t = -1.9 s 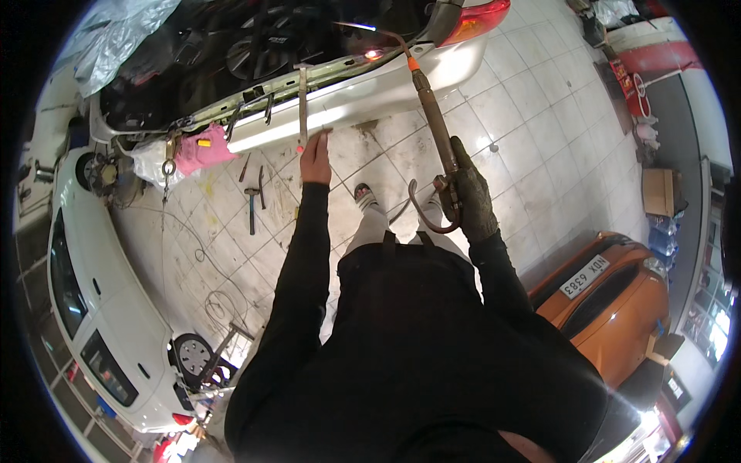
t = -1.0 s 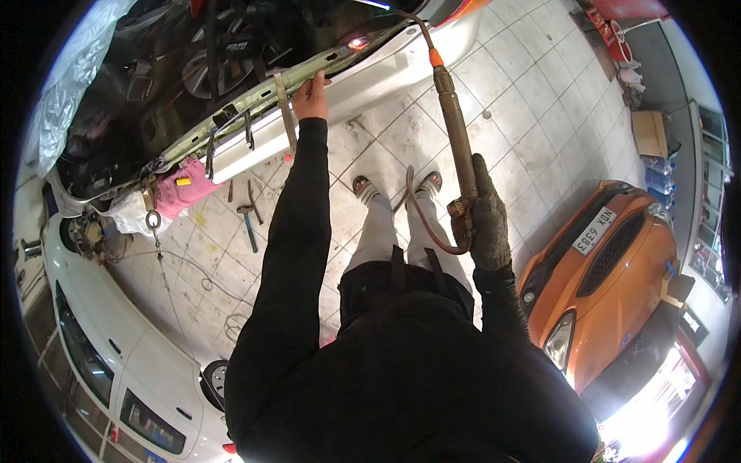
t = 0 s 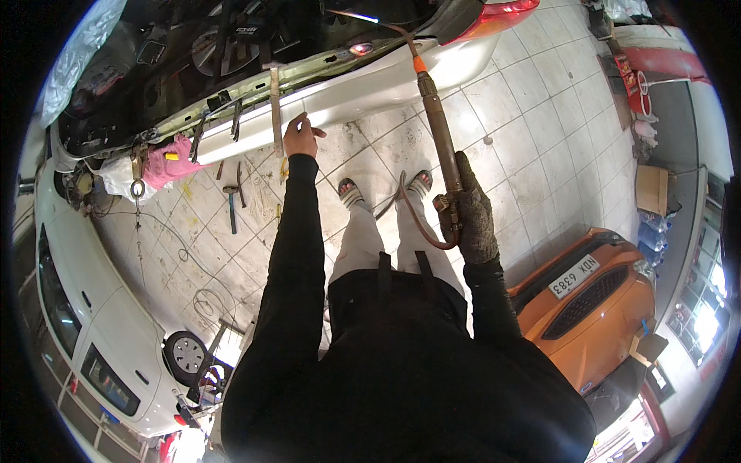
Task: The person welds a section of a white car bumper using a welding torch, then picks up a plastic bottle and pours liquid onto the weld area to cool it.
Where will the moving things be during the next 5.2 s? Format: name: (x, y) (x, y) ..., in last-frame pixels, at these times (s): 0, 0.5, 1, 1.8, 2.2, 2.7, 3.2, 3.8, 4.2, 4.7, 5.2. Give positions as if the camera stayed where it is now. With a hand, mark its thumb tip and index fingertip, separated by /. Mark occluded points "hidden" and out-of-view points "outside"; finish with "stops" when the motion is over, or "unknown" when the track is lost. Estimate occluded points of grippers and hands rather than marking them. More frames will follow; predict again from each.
gas welding torch: (438, 123) (437, 114) (422, 110) (411, 111) (405, 113) (403, 114) (403, 115) (403, 116) (405, 116) (402, 114) (405, 127)
thin welding filler rod: (304, 106) (332, 96) (347, 88) (353, 82) (354, 81) (354, 81) (354, 81) (354, 82) (354, 81) (354, 81) (344, 83)
left hand: (306, 116)/(309, 111) (332, 107)/(335, 111) (340, 100)/(342, 100) (345, 92)/(347, 94) (347, 92)/(348, 94) (347, 89)/(348, 92) (347, 90)/(348, 94) (348, 90)/(348, 93) (349, 91)/(348, 92) (348, 90)/(348, 92) (340, 91)/(340, 94)
right hand: (466, 189)/(460, 159) (469, 162)/(457, 145) (438, 161)/(443, 143) (423, 149)/(431, 135) (414, 153)/(424, 138) (410, 154)/(419, 138) (410, 153)/(418, 139) (407, 156)/(418, 140) (394, 169)/(420, 139) (413, 154)/(420, 139) (411, 151)/(417, 137)

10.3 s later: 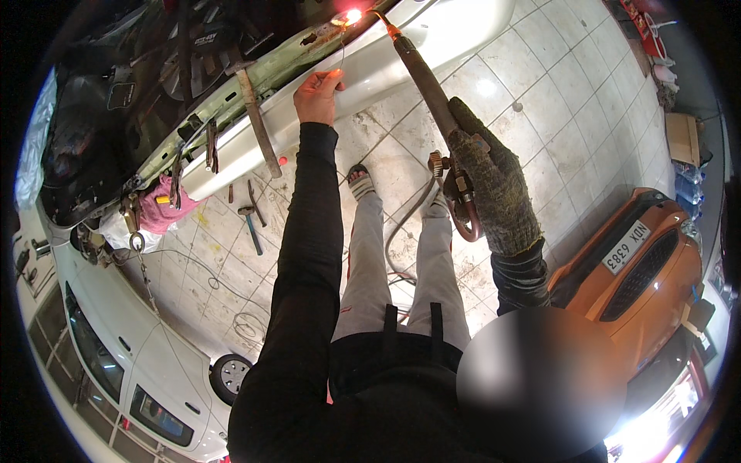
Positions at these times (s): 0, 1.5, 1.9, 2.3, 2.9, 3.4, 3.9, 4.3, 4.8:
right hand: (455, 136)/(456, 112) (465, 133)/(456, 113) (469, 132)/(456, 115) (471, 135)/(458, 114) (473, 136)/(458, 114) (474, 139)/(461, 119) (464, 136)/(458, 113) (472, 141)/(460, 116) (475, 135)/(458, 116)

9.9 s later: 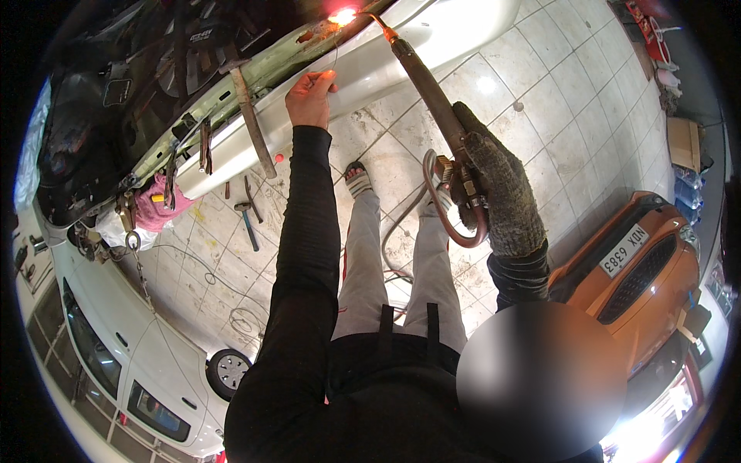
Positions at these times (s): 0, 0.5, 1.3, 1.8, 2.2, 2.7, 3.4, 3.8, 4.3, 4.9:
right hand: (478, 146)/(459, 122) (478, 139)/(458, 120) (458, 150)/(450, 128) (458, 150)/(450, 127) (459, 149)/(451, 126) (460, 149)/(451, 127) (457, 148)/(452, 127) (457, 148)/(450, 127) (457, 149)/(448, 129) (484, 153)/(468, 125)

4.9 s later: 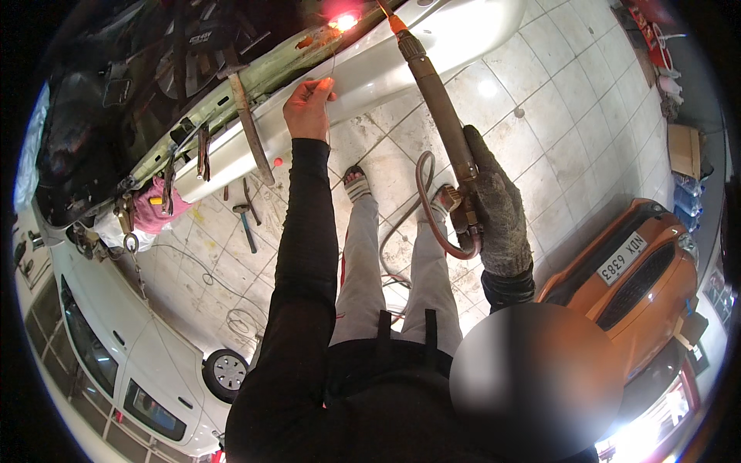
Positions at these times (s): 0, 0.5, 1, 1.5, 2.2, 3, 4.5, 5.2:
right hand: (484, 170)/(468, 138) (460, 200)/(465, 147) (450, 190)/(458, 139) stops

